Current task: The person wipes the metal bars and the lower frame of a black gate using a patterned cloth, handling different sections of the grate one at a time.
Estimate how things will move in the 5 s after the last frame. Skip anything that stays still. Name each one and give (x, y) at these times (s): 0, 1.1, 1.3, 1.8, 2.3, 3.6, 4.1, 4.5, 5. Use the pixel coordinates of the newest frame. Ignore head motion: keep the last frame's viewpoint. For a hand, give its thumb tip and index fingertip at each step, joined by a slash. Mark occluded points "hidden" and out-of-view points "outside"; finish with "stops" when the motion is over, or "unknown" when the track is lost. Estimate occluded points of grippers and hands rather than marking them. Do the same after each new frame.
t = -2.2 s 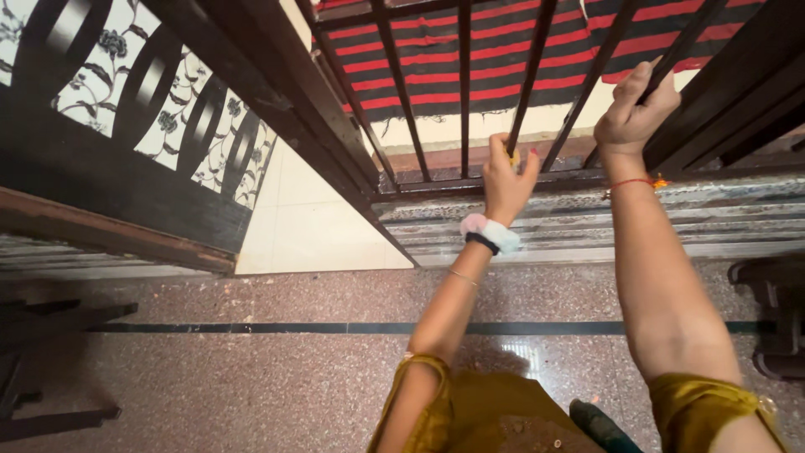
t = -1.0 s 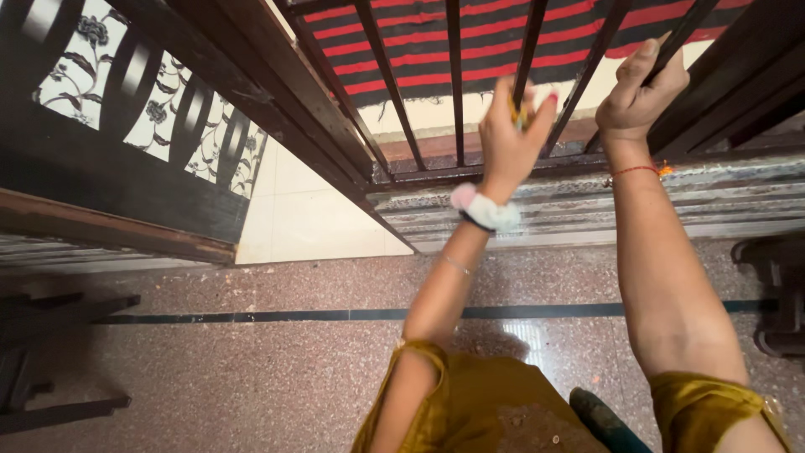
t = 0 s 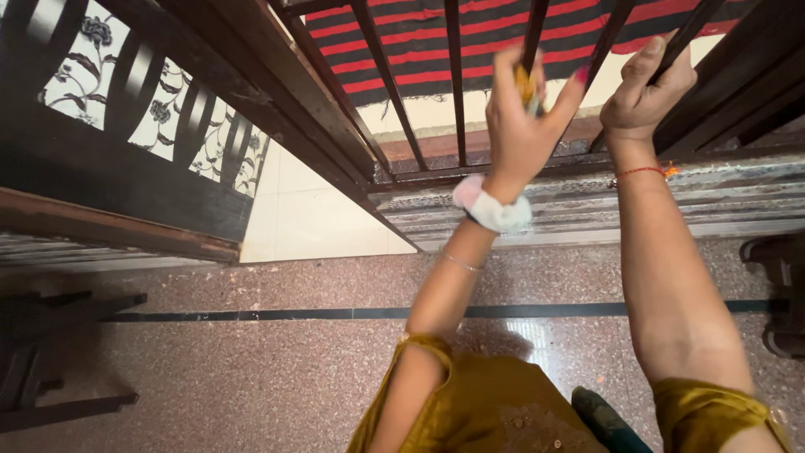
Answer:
yellow patterned cloth: (527, 88) (517, 158) (513, 161) (410, 65) (460, 98) (459, 121) (457, 125) (457, 119) (464, 154)
left hand: (577, 83)/(538, 69) (508, 160)/(502, 130) (495, 172)/(498, 139) (452, 55)/(430, 25) (473, 93)/(462, 77) (468, 117)/(466, 106) (473, 114)/(450, 95) (472, 93)/(472, 102) (477, 143)/(465, 142)

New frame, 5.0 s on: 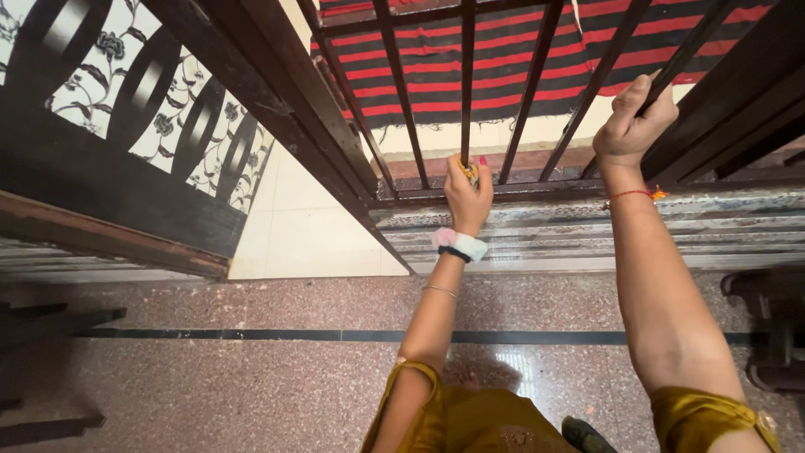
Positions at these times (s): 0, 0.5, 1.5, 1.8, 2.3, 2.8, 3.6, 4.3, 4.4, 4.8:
yellow patterned cloth: (469, 172) (464, 90) (463, 150) (481, 96) (473, 175) (473, 115) (471, 178) (476, 149) (475, 168) (478, 183)
left hand: (482, 163)/(470, 161) (487, 67)/(480, 84) (480, 148)/(466, 138) (507, 85)/(459, 55) (490, 174)/(459, 156) (500, 95)/(481, 90) (488, 174)/(464, 157) (498, 141)/(477, 129) (491, 159)/(473, 146) (475, 177)/(464, 153)

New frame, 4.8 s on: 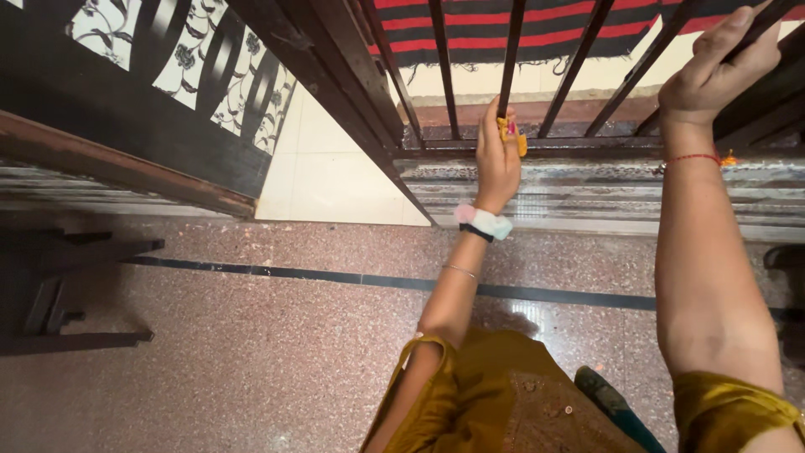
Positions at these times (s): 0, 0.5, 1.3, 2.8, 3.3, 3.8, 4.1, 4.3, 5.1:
yellow patterned cloth: (512, 135) (461, 159) (460, 93) (450, 22) (465, 90) (450, 118) (465, 149) (471, 56) (504, 32)
left hand: (509, 127)/(499, 98) (443, 160)/(442, 136) (450, 91)/(444, 68) (479, 27)/(440, 6) (466, 56)/(469, 55) (462, 112)/(451, 99) (466, 158)/(453, 130) (492, 78)/(464, 39) (532, 20)/(523, 26)
right hand: (743, 12)/(719, 18) (741, 13)/(719, 7) (742, 14)/(716, 25) (743, 12)/(721, 23) (754, 1)/(723, 34) (753, 3)/(722, 16) outside/(715, 25) (726, 1)/(706, 30) outside/(721, 26)

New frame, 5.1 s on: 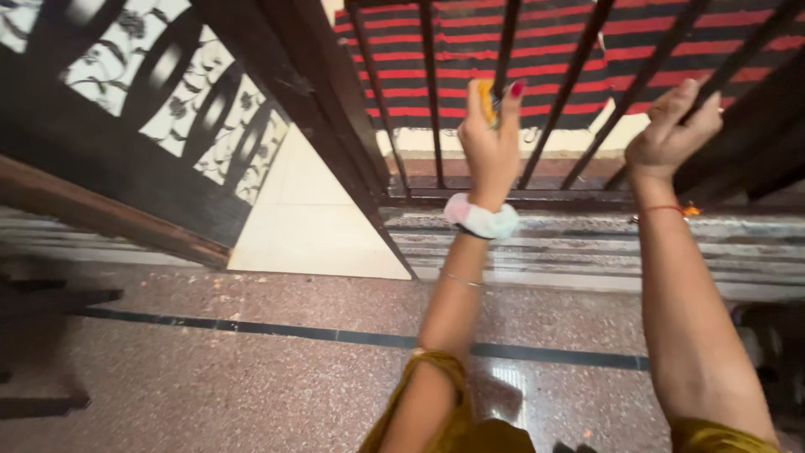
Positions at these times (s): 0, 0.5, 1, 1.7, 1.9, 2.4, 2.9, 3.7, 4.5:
yellow patterned cloth: (489, 101) (479, 156) (481, 161) (481, 162) (482, 161) (484, 168) (485, 164) (490, 163) (486, 176)
left hand: (513, 92)/(505, 97) (494, 144)/(489, 151) (495, 149)/(490, 152) (496, 152)/(488, 151) (497, 149)/(488, 148) (497, 151)/(487, 150) (500, 153)/(485, 149) (493, 156)/(489, 133) (485, 182)/(472, 160)
right hand: (691, 80)/(671, 104) (691, 68)/(668, 85) (690, 78)/(674, 91) (689, 81)/(669, 95) (687, 81)/(668, 95) (685, 98)/(661, 103) (635, 129)/(682, 115) (494, 171)/(497, 152) (499, 189)/(502, 168)

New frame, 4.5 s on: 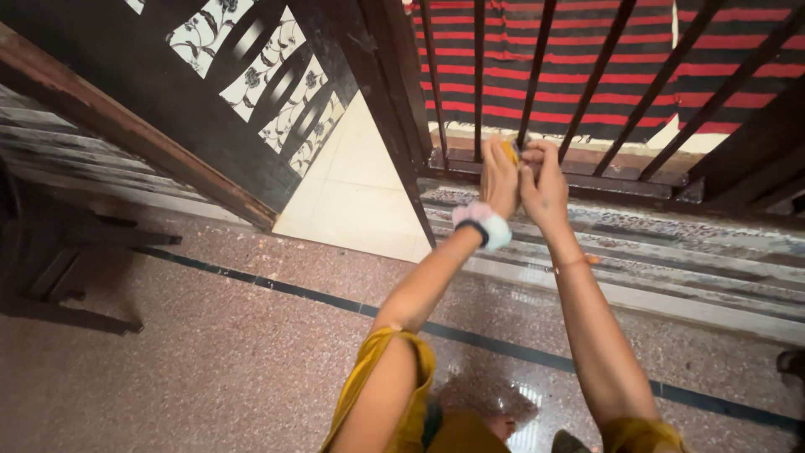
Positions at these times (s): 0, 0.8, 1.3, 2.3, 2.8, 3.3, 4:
yellow patterned cloth: (514, 155) (638, 162) (643, 156) (695, 189) (552, 156) (660, 190) (666, 179)
left hand: (515, 163)/(506, 139) (538, 133)/(531, 125) (534, 136)/(527, 125) (533, 137)/(526, 133) stops
right hand: (523, 166)/(530, 145) (610, 190)/(622, 164) (616, 158)/(618, 146) (683, 202)/(681, 188) (540, 192)/(538, 176) (625, 199)/(630, 191) (639, 208)/(638, 188)

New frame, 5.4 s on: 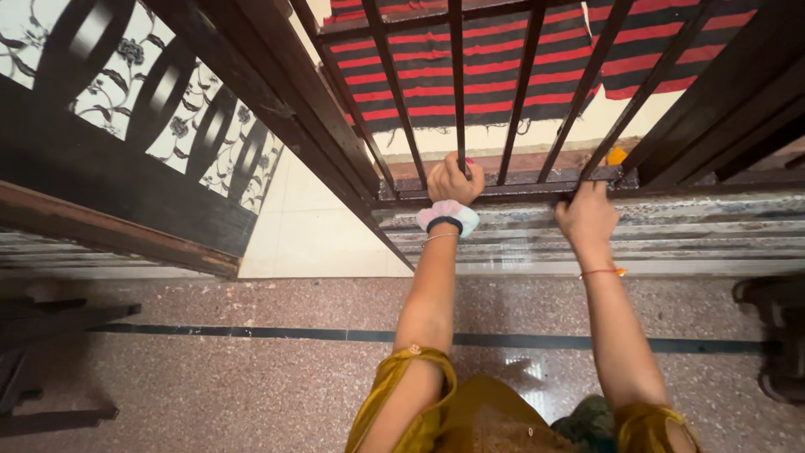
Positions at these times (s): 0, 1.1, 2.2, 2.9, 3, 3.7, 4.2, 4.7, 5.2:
yellow patterned cloth: (609, 165) (611, 172) (601, 194) (602, 174) (603, 189) (539, 192) (555, 195) (616, 171) (597, 158)
right hand: (561, 202)/(589, 169) (567, 219)/(598, 178) (581, 226)/(607, 200) (564, 215)/(598, 179) (562, 224)/(598, 187) (503, 221)/(520, 188) (561, 213)/(561, 193) (617, 208)/(620, 173) (597, 192)/(599, 164)

